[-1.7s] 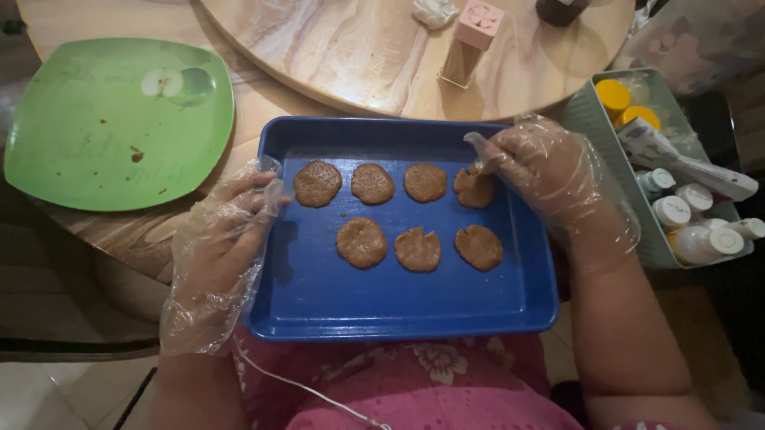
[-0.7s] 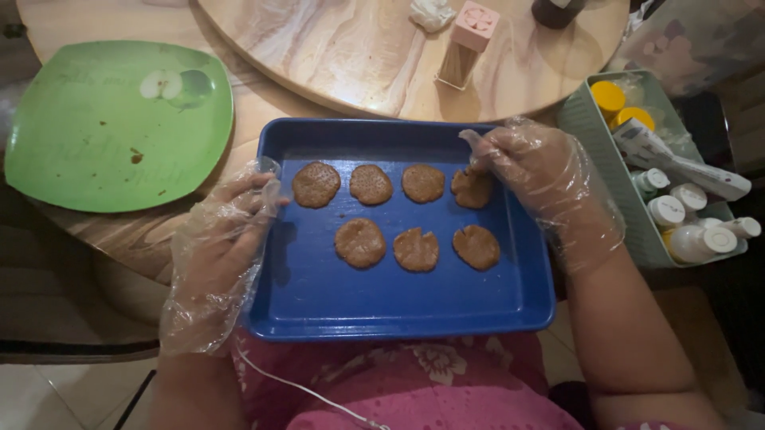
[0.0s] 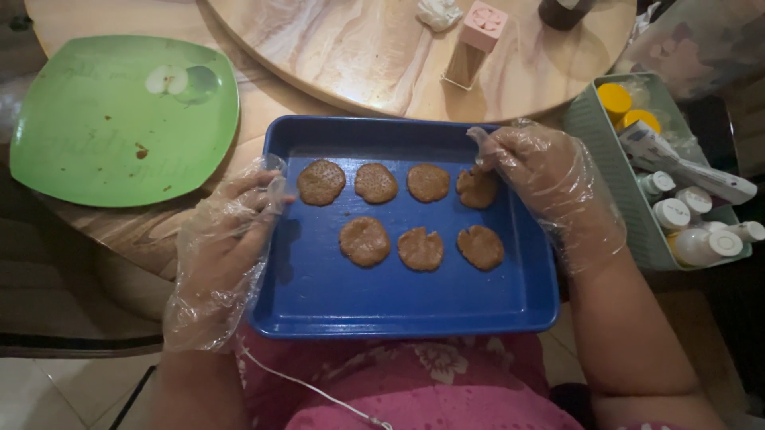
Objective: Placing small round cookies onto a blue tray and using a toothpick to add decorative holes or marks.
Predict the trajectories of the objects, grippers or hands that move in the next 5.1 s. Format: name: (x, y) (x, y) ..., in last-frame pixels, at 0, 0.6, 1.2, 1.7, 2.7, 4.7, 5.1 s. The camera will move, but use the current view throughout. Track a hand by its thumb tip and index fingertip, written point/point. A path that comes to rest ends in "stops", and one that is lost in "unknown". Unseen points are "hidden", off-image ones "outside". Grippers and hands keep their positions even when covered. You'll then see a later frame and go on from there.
wooden toothpick: (480, 171) (480, 171) (480, 171) (481, 169) (485, 153) hidden hidden
left hand: (278, 195)/(292, 199) (280, 202)/(293, 202) (279, 196)/(292, 199) (280, 197)/(293, 199) (268, 190)/(273, 183) unknown
right hand: (488, 142)/(489, 154) (485, 147)/(490, 155) (486, 152)/(493, 158) (486, 145)/(491, 171) (502, 143)/(472, 134) outside/(757, 123) outside/(764, 116)

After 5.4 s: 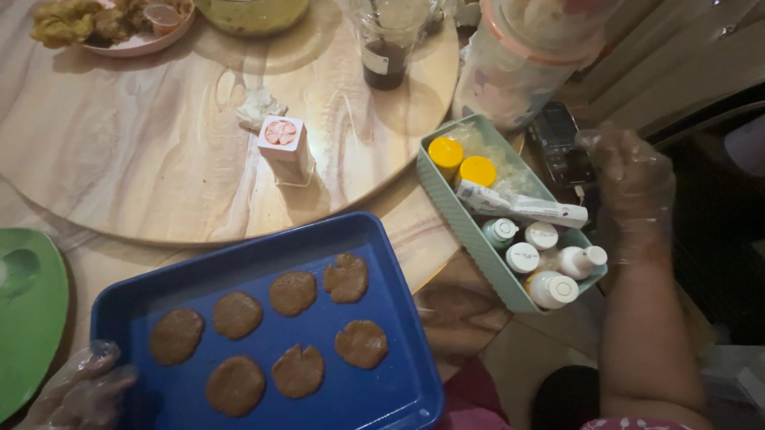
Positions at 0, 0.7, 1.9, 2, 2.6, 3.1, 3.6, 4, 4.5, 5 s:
left hand: (113, 354)/(114, 383) (116, 350)/(125, 373) (94, 407)/(109, 359) (104, 411)/(107, 358) (93, 414)/(112, 356) (105, 408)/(110, 356) (97, 412)/(116, 358) (84, 396)/(114, 356) (98, 404)/(111, 355) (97, 412)/(117, 360)
right hand: (599, 138)/(600, 140) (601, 138)/(596, 146) (598, 140)/(585, 140) (599, 140)/(585, 140) (595, 146)/(578, 144) (595, 144)/(585, 146) (600, 146)/(584, 144) (598, 145)/(582, 141) (595, 144)/(587, 145) (591, 144)/(579, 142)

